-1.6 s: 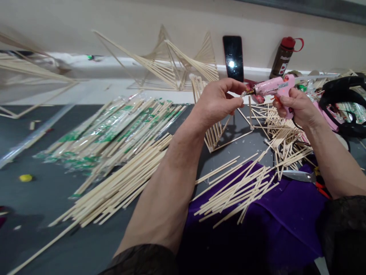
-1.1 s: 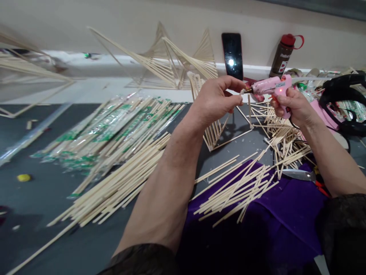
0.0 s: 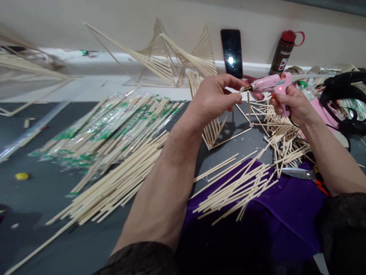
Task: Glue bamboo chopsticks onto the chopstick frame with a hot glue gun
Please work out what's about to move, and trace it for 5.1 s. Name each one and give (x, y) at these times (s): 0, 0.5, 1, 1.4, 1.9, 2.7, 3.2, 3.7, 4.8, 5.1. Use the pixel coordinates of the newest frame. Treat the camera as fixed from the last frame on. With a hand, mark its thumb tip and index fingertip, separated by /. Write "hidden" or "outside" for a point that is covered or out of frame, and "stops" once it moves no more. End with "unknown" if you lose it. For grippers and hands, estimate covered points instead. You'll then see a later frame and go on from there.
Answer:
pink hot glue gun: (274, 83) (276, 82) (275, 82) (274, 84) (276, 83) (279, 81) (284, 83) (281, 96) hidden hidden
left hand: (240, 100)/(247, 89) (240, 100)/(246, 89) (240, 100)/(246, 90) (240, 100)/(246, 90) (239, 100)/(246, 90) (241, 100)/(246, 90) (243, 99)/(246, 91) (243, 100)/(246, 91) (249, 97)/(245, 92) (242, 99)/(245, 92)
right hand: (276, 95)/(274, 95) (279, 94)/(276, 95) (277, 95)/(276, 95) (276, 96)/(274, 96) (277, 93)/(276, 94) (280, 94)/(279, 94) (281, 94)/(282, 93) (277, 101)/(282, 105) (241, 103)/(238, 102) (237, 95)/(239, 101)

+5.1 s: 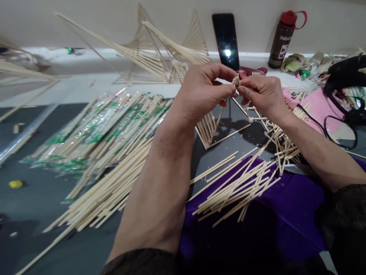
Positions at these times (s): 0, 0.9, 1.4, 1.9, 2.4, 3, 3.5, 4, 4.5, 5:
left hand: (238, 92)/(242, 83) (236, 88)/(236, 80) (238, 88)/(238, 81) (238, 89)/(239, 81) (238, 81)/(236, 78) (239, 82)/(237, 78) (235, 83)/(238, 79) (227, 78)/(232, 69) (238, 80)/(241, 80) (236, 80)/(239, 81)

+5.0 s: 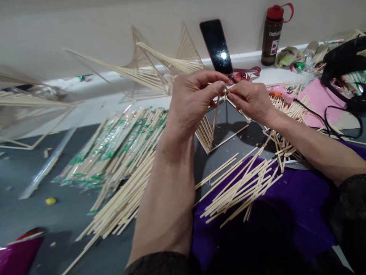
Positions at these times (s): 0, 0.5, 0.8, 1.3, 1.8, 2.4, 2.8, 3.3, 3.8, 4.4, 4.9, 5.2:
left hand: (226, 83)/(228, 85) (224, 76)/(228, 82) (227, 80)/(229, 83) (228, 79)/(226, 81) (231, 91)/(224, 85) (229, 93)/(222, 86) (226, 95)/(221, 87) (228, 96)/(219, 81) (225, 96)/(221, 81) (226, 96)/(221, 83) (228, 91)/(225, 78) (235, 81)/(234, 78)
right hand: (223, 95)/(226, 101) (225, 95)/(227, 100) (224, 95)/(226, 100) (226, 93)/(227, 100) (226, 95)/(228, 102) (223, 82)/(222, 84) (221, 83)/(222, 86) (224, 82)/(224, 84) (224, 82)/(223, 85) (227, 75)/(224, 84) (235, 89)/(235, 95) (241, 88)/(241, 94)

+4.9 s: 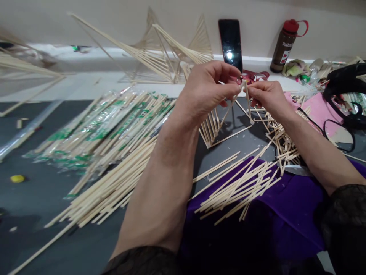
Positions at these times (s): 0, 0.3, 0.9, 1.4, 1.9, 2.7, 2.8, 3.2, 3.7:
left hand: (243, 91)/(242, 78) (252, 82)/(251, 79) (250, 83)/(249, 83) (253, 82)/(246, 81) (245, 83)/(250, 81) stops
right hand: (247, 90)/(245, 95) (252, 89)/(251, 95) (260, 119)/(261, 122) (282, 95)/(282, 98) (287, 101)/(290, 101) (311, 98)/(310, 101) (327, 93)/(325, 94) unknown

